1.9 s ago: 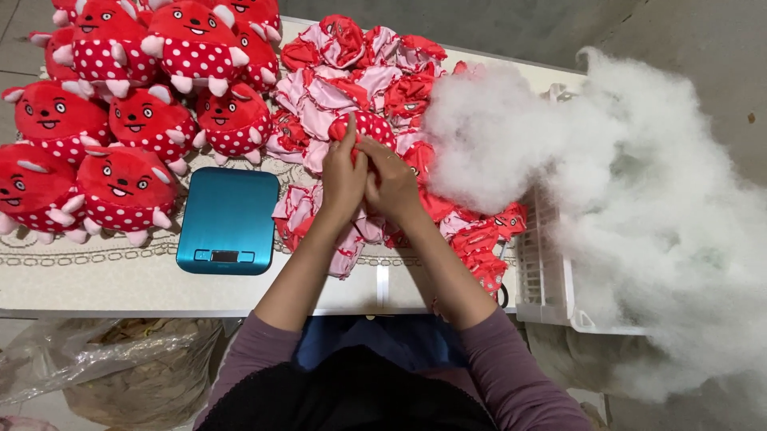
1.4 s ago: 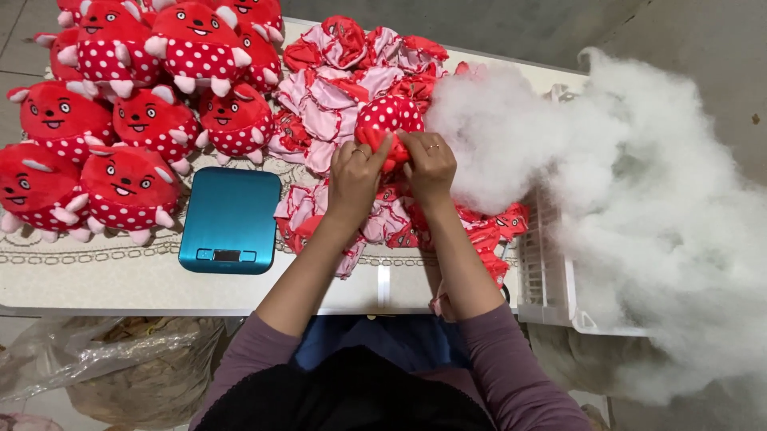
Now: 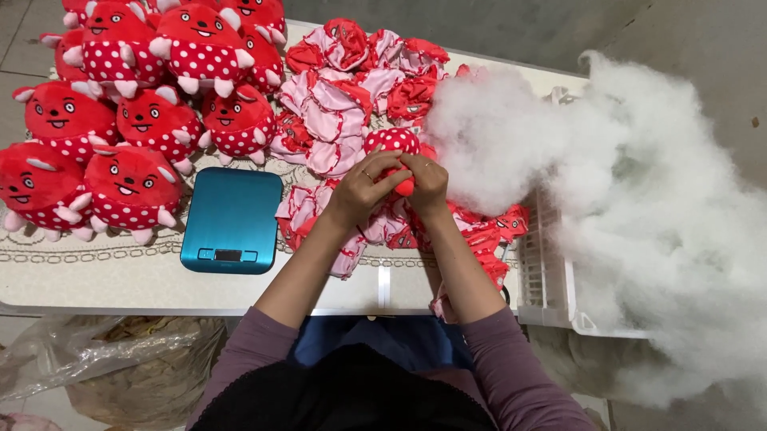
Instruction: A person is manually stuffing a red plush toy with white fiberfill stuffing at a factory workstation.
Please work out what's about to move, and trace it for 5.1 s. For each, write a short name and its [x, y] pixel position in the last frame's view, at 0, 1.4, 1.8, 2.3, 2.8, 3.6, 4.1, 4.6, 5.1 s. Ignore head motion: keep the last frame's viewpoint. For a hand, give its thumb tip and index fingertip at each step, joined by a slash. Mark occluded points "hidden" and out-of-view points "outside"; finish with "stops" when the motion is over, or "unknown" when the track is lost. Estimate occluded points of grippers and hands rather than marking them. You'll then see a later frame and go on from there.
red polka-dot plush toy: [393, 156] [384, 142] [380, 146] [383, 149] [385, 156] [381, 162] [378, 162] [375, 158] [382, 166]
left hand: [401, 183]/[408, 172] [392, 167]/[402, 162] [392, 170]/[397, 166] [396, 177]/[404, 170] [380, 167]/[379, 162] [380, 175]/[381, 173] [372, 165]/[368, 165] [374, 168]/[375, 159] [373, 170]/[368, 171]
right hand: [398, 163]/[397, 158] [384, 161]/[393, 152] [381, 158]/[387, 150] [388, 160]/[389, 154] [396, 160]/[397, 156] [388, 161]/[385, 160] [386, 170]/[382, 164] [390, 167]/[384, 160] [386, 174]/[379, 169]

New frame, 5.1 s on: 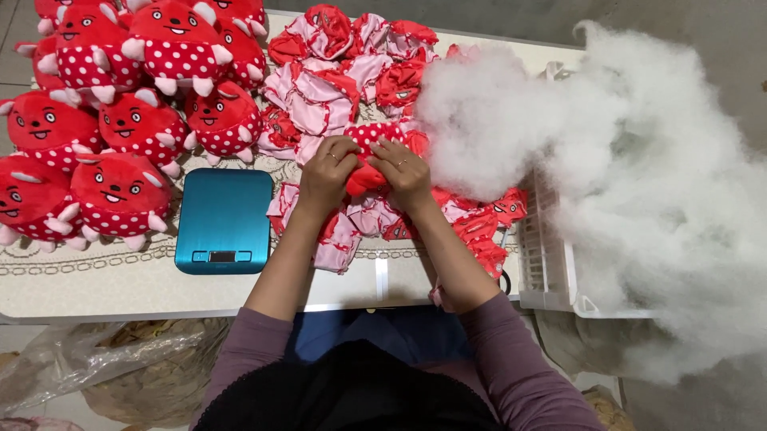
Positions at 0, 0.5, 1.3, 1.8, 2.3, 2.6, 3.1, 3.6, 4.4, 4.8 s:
small white fiberfill tuft: hidden hidden hidden hidden hidden hidden [428, 165] [434, 157] [408, 146] [378, 152]
left hand: [362, 161]/[357, 161] [346, 168]/[346, 169] [373, 178]/[347, 172] [422, 184]/[434, 152] [420, 166]/[429, 160] [436, 160]/[453, 142] [420, 155]/[425, 149] [417, 153]/[420, 155] [402, 146]/[409, 123] [392, 174]/[374, 114]
right hand: [373, 164]/[366, 159] [375, 175]/[361, 165] [383, 192]/[364, 165] [456, 179]/[446, 141] [435, 193]/[427, 136] [432, 157]/[430, 150] [437, 158]/[433, 152] [459, 146]/[455, 146] [417, 161]/[418, 130] [390, 163]/[378, 142]

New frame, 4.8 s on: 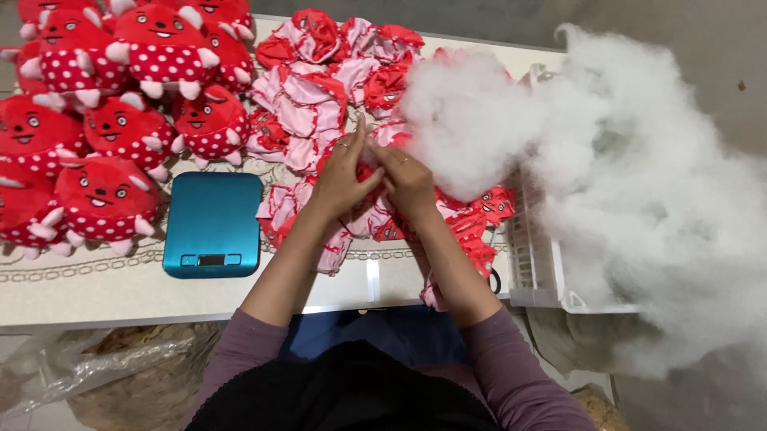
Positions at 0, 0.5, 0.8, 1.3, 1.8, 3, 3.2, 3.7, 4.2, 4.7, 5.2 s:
red polka-dot plush toy: [354, 171] [354, 171] [354, 171] [354, 171] [352, 169] [347, 154] [349, 154] [356, 134] [352, 140] [360, 133] [343, 137]
small white fiberfill tuft: [368, 153] [353, 152] [360, 156] [355, 152] [373, 149] [347, 168] [348, 168] [365, 157] [350, 149] hidden hidden
left hand: [382, 175]/[363, 116] [350, 178]/[346, 129] [351, 171]/[353, 138] [347, 166]/[347, 139] [348, 172]/[339, 137] [334, 152]/[325, 129] [342, 161]/[332, 134] [354, 171]/[348, 140] [343, 158]/[334, 126] [357, 164]/[351, 132] [337, 152]/[325, 119]
right hand: [380, 165]/[368, 144] [353, 169]/[353, 159] [355, 164]/[350, 141] [361, 159]/[353, 136] [385, 155]/[370, 151] [342, 179]/[342, 175] [352, 175]/[350, 170] [370, 148]/[370, 129] [354, 159]/[352, 151] [362, 137]/[364, 125] [346, 154]/[343, 145]

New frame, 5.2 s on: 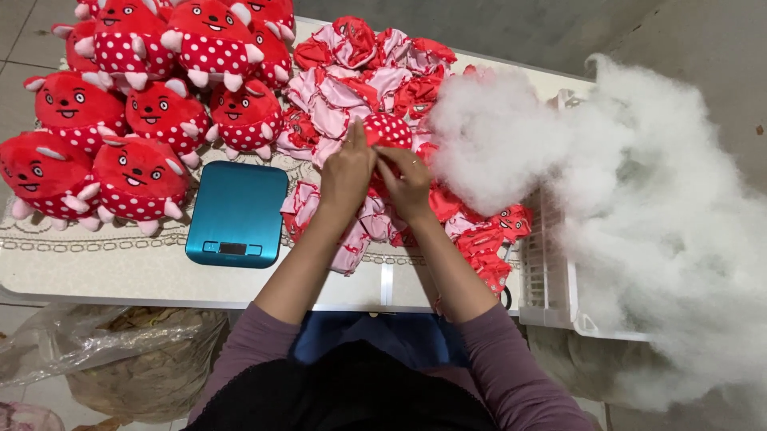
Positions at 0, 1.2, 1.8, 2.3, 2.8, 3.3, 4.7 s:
left hand: [367, 154]/[359, 122] [368, 157]/[361, 132] [383, 162]/[383, 127] [372, 160]/[381, 138] [375, 156]/[390, 142] [380, 156]/[387, 150] [387, 173]/[390, 165]
right hand: [376, 157]/[375, 148] [375, 157]/[371, 143] [388, 151]/[394, 156] [385, 162]/[396, 160] [394, 152]/[402, 160] [393, 159]/[382, 140] [380, 171]/[392, 153]

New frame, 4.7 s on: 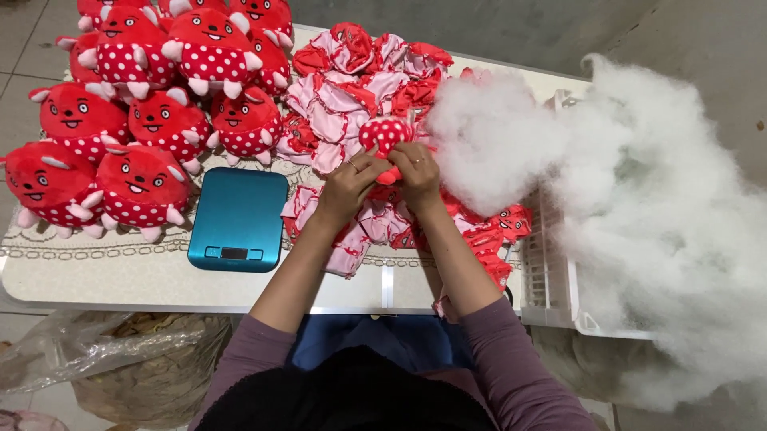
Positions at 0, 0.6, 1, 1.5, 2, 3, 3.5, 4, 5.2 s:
red polka-dot plush toy: [386, 146] [387, 151] [378, 158] [378, 151] [387, 157] [395, 148] [389, 148] [382, 164] [386, 168]
left hand: [385, 176]/[388, 168] [394, 181]/[400, 168] [373, 170]/[384, 151] [372, 156]/[373, 151] [387, 166]/[387, 164] [408, 181]/[413, 174] [369, 147]/[377, 140] [387, 166]/[372, 152] [392, 193]/[390, 173]
right hand: [378, 174]/[390, 156] [384, 159]/[383, 150] [379, 176]/[377, 161] [380, 172]/[377, 166] [397, 161]/[389, 155] [398, 177]/[399, 157] [389, 172]/[400, 153] [403, 154]/[402, 150] [399, 164]/[393, 162]

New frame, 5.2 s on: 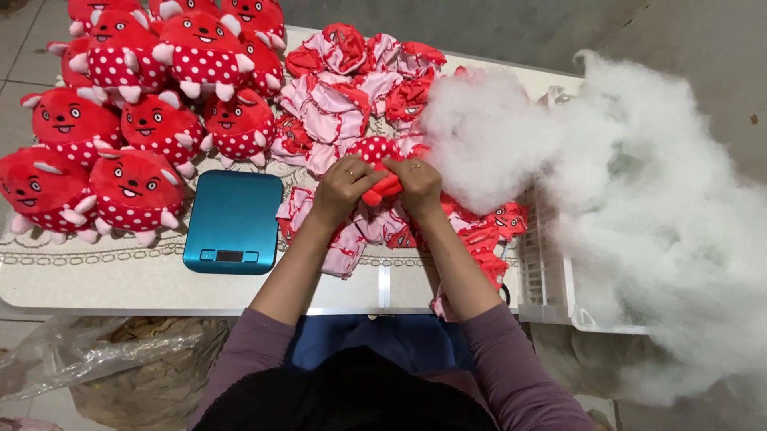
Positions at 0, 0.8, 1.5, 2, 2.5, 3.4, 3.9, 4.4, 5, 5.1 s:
small white fiberfill tuft: hidden hidden hidden hidden hidden [439, 169] [413, 151] [400, 142] [388, 166] [385, 163]
left hand: [385, 193]/[383, 173] [367, 172]/[367, 168] [386, 178]/[373, 170] [428, 182]/[443, 167] [430, 184]/[439, 178] [423, 169]/[423, 174] [402, 154]/[409, 132] [386, 163]/[398, 114] [368, 197]/[360, 143] [362, 184]/[359, 138]
right hand: [391, 163]/[386, 162] [378, 163]/[384, 172] [419, 189]/[414, 140] [441, 172]/[442, 171] [454, 166]/[449, 164] [461, 158]/[457, 150] [457, 197]/[461, 158] [385, 146]/[403, 97] [398, 176]/[380, 161] [387, 175]/[376, 154]

